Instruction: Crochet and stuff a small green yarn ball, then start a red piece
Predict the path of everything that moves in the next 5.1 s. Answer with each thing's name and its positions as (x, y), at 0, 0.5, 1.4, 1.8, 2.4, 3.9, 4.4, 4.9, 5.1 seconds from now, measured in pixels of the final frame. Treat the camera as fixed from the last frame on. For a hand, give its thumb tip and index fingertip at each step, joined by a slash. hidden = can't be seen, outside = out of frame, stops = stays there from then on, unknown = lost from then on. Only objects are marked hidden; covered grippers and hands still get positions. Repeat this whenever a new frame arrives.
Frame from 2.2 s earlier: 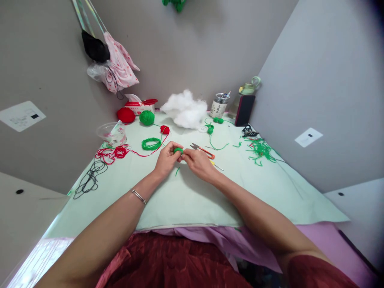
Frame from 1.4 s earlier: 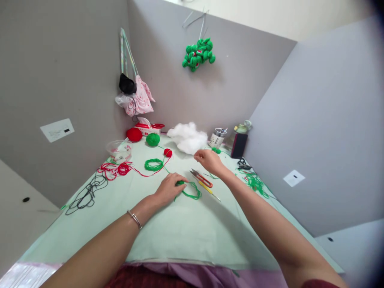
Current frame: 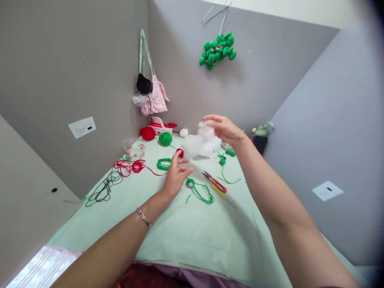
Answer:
small green crochet ball: (190, 183) (190, 183) (190, 183) (190, 183) (190, 183) (198, 173) (199, 178) (204, 178) (200, 180)
small tuft of white stuffing: hidden (182, 166) (183, 164) (177, 165) (188, 166) (190, 171) (192, 173) (197, 177) (195, 177)
larger clump of white stuffing: (205, 131) (216, 132) (203, 131) (209, 125) (207, 131) stops
left hand: (194, 168)/(184, 152) (185, 159)/(186, 160) (181, 156)/(184, 158) (180, 158)/(181, 157) (190, 166)/(191, 164) (195, 171)/(194, 168) (197, 177)/(191, 168) (201, 176)/(197, 178) (199, 176)/(194, 173)
right hand: (205, 125)/(203, 121) (209, 128)/(205, 128) (187, 162)/(183, 156) (201, 128)/(202, 125) (197, 172)/(195, 161) (200, 176)/(201, 183) (197, 176)/(200, 186) (200, 176)/(204, 185) (199, 177)/(201, 185)

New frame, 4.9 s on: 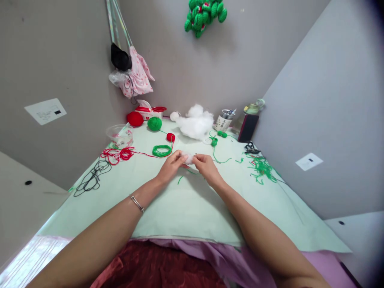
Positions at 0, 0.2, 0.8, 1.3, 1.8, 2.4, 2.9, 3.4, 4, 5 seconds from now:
small green crochet ball: (193, 159) (189, 161) (187, 160) (187, 157) (182, 157) (187, 157) (182, 161) (186, 159) (183, 159) (187, 158)
small tuft of white stuffing: (187, 158) (185, 159) (183, 159) (184, 162) (181, 165) (186, 162) (185, 160) (184, 157) (182, 162) (186, 164)
left hand: (191, 157)/(186, 160) (189, 157)/(184, 155) (185, 152)/(184, 152) (187, 153)/(186, 154) (184, 153)/(183, 153) (188, 157)/(188, 154) unknown
right hand: (190, 158)/(195, 166) (189, 159)/(192, 166) (185, 161)/(189, 167) (187, 161)/(191, 166) (182, 164)/(185, 170) (189, 157)/(191, 165) (181, 167)/(184, 172) (187, 158)/(189, 166) (189, 157)/(192, 164) (190, 161)/(191, 166)

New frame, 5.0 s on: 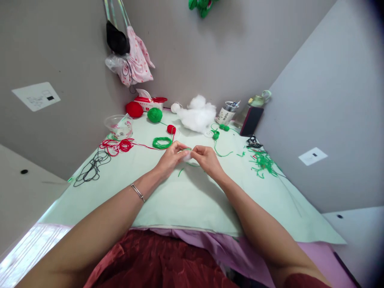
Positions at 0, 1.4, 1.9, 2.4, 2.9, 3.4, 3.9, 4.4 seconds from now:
left hand: (191, 151)/(185, 149) (186, 150)/(181, 149) (184, 145)/(183, 147) (191, 153)/(184, 150) (187, 152)/(183, 149) (186, 151)/(180, 148) (188, 152)/(182, 150) (191, 151)/(186, 150)

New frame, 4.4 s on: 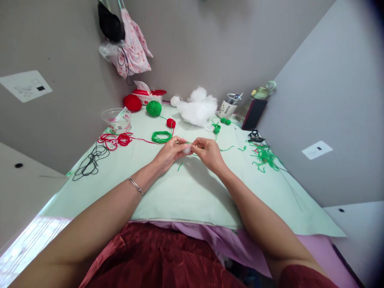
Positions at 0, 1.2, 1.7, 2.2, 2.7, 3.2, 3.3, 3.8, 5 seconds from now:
right hand: (191, 147)/(192, 152) (187, 153)/(187, 157) (190, 145)/(193, 142) (190, 147)/(192, 151) (186, 152)/(187, 158) (188, 145)/(193, 150) (188, 144)/(192, 150) (185, 151)/(186, 156) (188, 146)/(191, 155)

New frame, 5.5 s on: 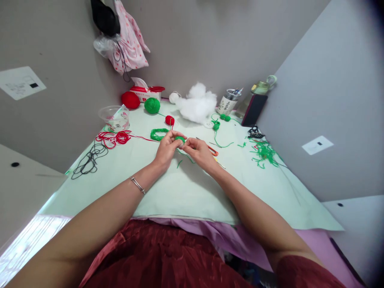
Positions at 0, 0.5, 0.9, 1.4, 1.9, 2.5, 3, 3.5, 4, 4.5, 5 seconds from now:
small green crochet ball: (180, 140) (184, 140) (182, 143) (183, 143) (184, 147) (180, 142) (178, 134) (180, 136) (182, 140) stops
yellow crochet hook: (218, 163) (218, 163) (218, 163) (218, 163) (218, 163) (218, 163) (212, 155) (208, 149) (198, 151) (203, 156) (201, 155)
left hand: (183, 143)/(182, 137) (188, 141)/(186, 138) (184, 143)/(180, 140) (189, 144)/(181, 139) (188, 141)/(182, 142) (185, 144)/(182, 139) (183, 136)/(180, 130) (185, 138)/(185, 132) (187, 141)/(189, 134) stops
right hand: (180, 146)/(187, 152) (186, 144)/(189, 149) (182, 148)/(187, 152) (186, 144)/(190, 150) (185, 145)/(191, 149) (183, 149)/(185, 152) (198, 144)/(196, 147) (205, 151)/(203, 152) (189, 142)/(185, 149) (188, 145)/(187, 149) (187, 142)/(186, 149)

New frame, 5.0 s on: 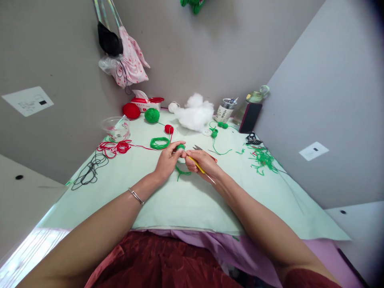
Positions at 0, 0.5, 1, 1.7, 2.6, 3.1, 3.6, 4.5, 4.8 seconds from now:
yellow crochet hook: (197, 166) (186, 159) (200, 167) (198, 167) (204, 166) (199, 164) (185, 155) (193, 162) (195, 162)

